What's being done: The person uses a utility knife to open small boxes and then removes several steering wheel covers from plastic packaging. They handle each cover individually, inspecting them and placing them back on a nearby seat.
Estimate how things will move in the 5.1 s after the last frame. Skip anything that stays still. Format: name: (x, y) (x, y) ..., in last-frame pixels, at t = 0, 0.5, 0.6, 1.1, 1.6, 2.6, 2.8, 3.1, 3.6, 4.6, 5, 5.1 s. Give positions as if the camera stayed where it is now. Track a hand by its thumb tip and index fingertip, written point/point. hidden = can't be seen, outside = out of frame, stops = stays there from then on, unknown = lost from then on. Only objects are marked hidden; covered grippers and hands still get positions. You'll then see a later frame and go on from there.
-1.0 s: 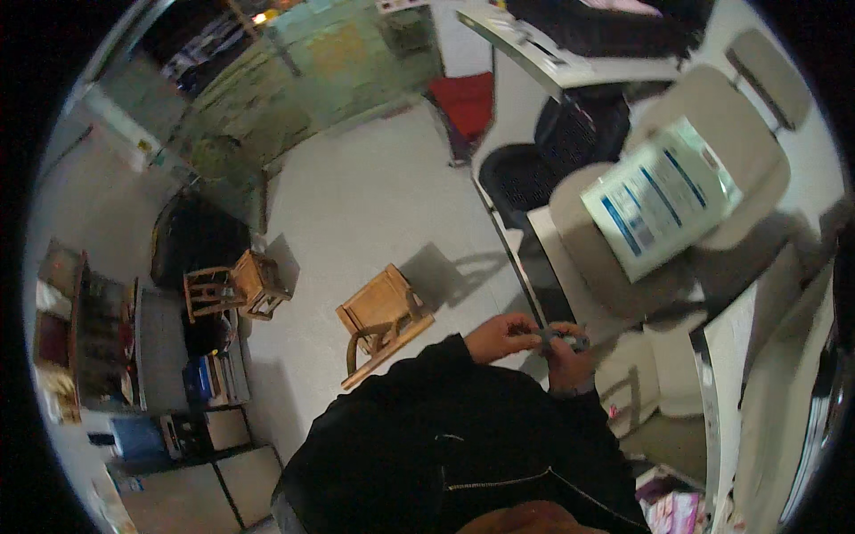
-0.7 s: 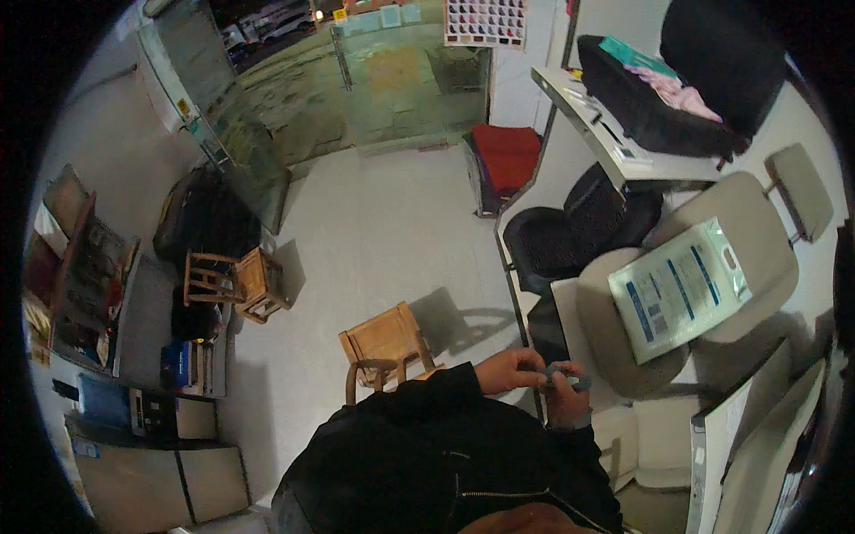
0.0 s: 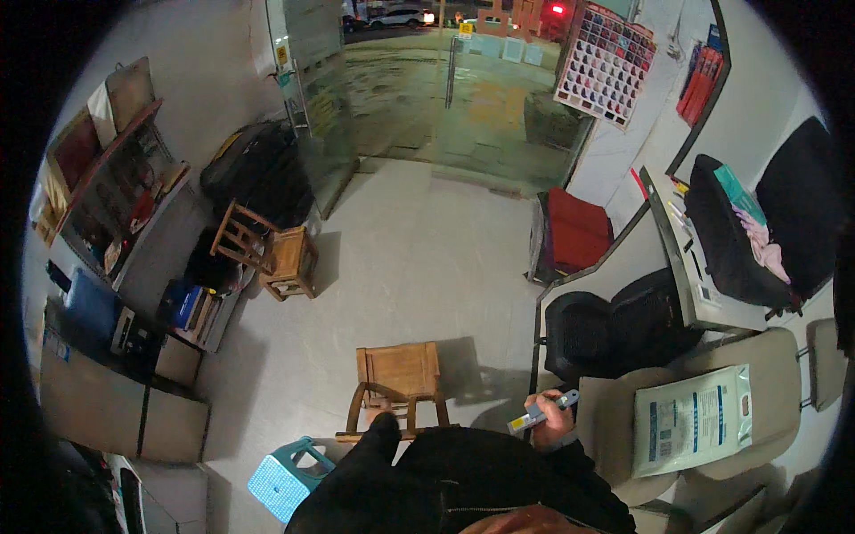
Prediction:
grey and yellow utility knife: (542, 413) (554, 412) (553, 413) (552, 411) (563, 370) (582, 306) (589, 309) (593, 322) (592, 338) (585, 340) (595, 324) (608, 326)
small wooden chair: (397, 387) (397, 388) (397, 387) (398, 377) (405, 366) (434, 310) (456, 296) (473, 280) (494, 281) (509, 294) stops
left hand: (392, 404)/(377, 410) (429, 427)/(414, 420) (429, 427)/(415, 419) (412, 416)/(399, 407) (415, 398)/(402, 389) (431, 285)/(418, 283) (456, 274)/(444, 268) (484, 258)/(472, 256) (521, 265)/(508, 266) (545, 315)/(540, 309) (597, 301)/(602, 305) (600, 309)/(608, 308)
right hand: (544, 401)/(541, 397) (554, 396)/(554, 394) (553, 397)/(553, 395) (551, 398)/(554, 397) (561, 357)/(559, 356) (581, 297)/(578, 299) (587, 299)/(585, 301) (595, 313)/(595, 315) (593, 329)/(591, 332) (588, 329)/(584, 335) (597, 310)/(594, 316) (609, 312)/(605, 317)

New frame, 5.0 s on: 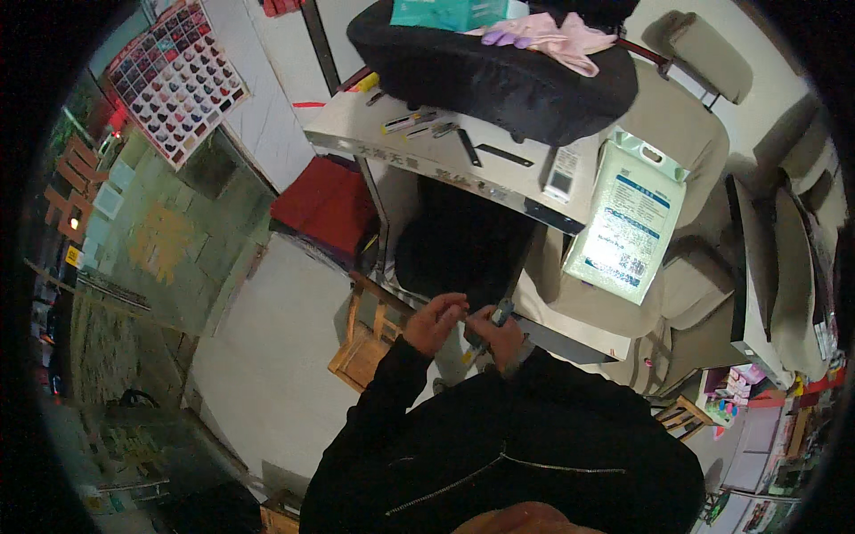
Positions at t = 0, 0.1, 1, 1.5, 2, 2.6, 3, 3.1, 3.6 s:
grey and yellow utility knife: (488, 331) (499, 319) (511, 305) (501, 331) (506, 369) (590, 207) (570, 187) stops
left hand: (457, 310)/(461, 297) (475, 323)/(474, 302) (490, 320)/(484, 311) (469, 347)/(461, 336) (495, 391)/(483, 380) (510, 374)/(502, 366) (529, 352)/(522, 344) (530, 349)/(522, 341) (541, 335)/(533, 328)
right hand: (472, 322)/(475, 324) (483, 309)/(484, 312) (508, 312)/(502, 307) (497, 330)/(488, 334) (490, 370)/(483, 372) (591, 178)/(584, 182) (574, 156)/(561, 162) stops

